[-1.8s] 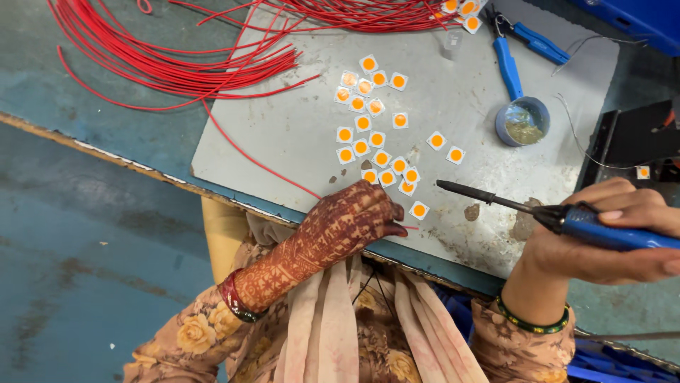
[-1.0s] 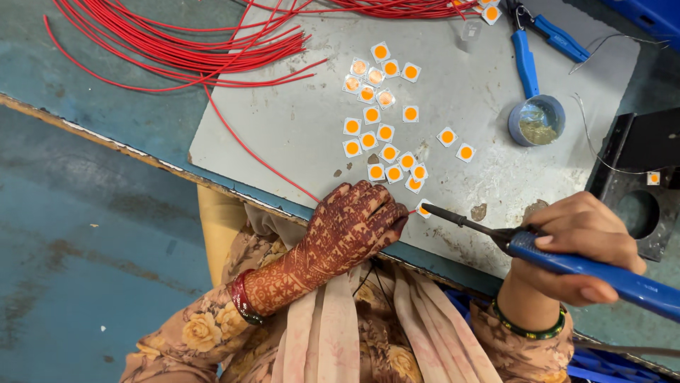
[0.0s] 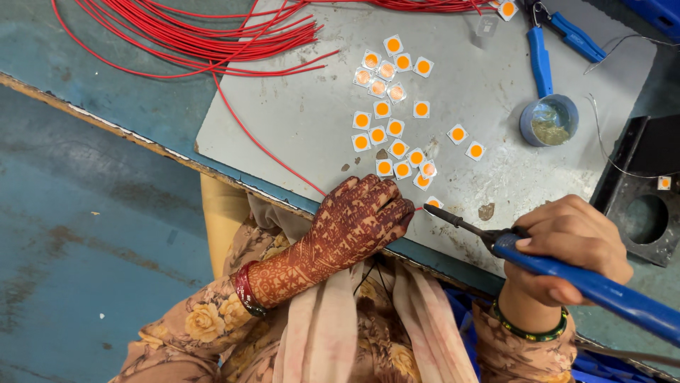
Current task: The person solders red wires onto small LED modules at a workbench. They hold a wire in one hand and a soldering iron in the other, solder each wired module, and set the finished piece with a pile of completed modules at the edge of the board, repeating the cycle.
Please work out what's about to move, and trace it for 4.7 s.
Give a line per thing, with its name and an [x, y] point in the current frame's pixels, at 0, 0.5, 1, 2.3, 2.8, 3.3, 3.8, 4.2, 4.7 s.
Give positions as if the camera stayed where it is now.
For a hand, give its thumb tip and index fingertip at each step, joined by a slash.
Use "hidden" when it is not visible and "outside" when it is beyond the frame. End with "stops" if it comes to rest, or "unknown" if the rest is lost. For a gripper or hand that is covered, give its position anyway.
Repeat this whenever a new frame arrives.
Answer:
blue soldering iron: [528, 254] [494, 276] [562, 251] [539, 255] [628, 207] [670, 195] [671, 206] [640, 207] [619, 159]
single red wire: [262, 149] [263, 148] [263, 147] [264, 145] [262, 144] [289, 54] outside hidden hidden
square LED module: [433, 204] [433, 204] [433, 204] [433, 204] [433, 204] [470, 91] outside hidden hidden
right hand: [565, 294]/[542, 236] [486, 317]/[493, 252] [623, 299]/[600, 244] [572, 289]/[554, 234] outside/[673, 223] outside/[662, 219] outside/[674, 219] outside/[629, 239] [672, 223]/[633, 216]

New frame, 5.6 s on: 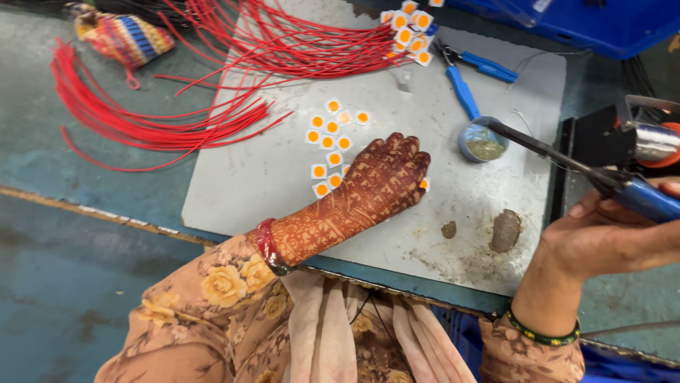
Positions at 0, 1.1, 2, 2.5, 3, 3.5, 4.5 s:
blue soldering iron: [622, 188] [620, 171] [579, 140] [574, 144] [569, 215] [506, 243] [481, 234]
bundle of red wires: [138, 130] [138, 130] [126, 128] [143, 158] [149, 154] [161, 160] [161, 160]
left hand: [415, 187]/[413, 171] [411, 206]/[425, 182] [257, 138]/[232, 107] [264, 190]/[264, 169] [289, 182]/[287, 166] [376, 225]/[373, 212] [380, 222]/[377, 211]
right hand: outside/[639, 197] [678, 209]/[627, 194] [633, 173]/[607, 183] [631, 177]/[602, 185] [663, 235]/[602, 216] [539, 267]/[529, 221] [488, 249]/[481, 210]

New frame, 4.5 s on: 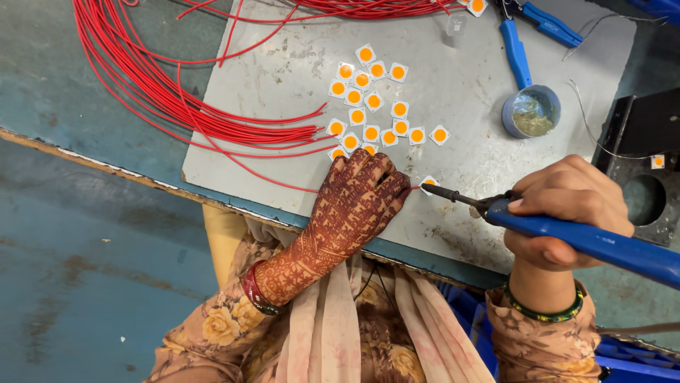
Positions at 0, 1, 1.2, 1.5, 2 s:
blue soldering iron: [537, 223] [527, 220] [525, 221] [515, 228] [615, 166]
right hand: [551, 243]/[533, 196] [542, 236]/[523, 191] [528, 235]/[515, 192] [512, 244]/[507, 197] outside/[657, 170]

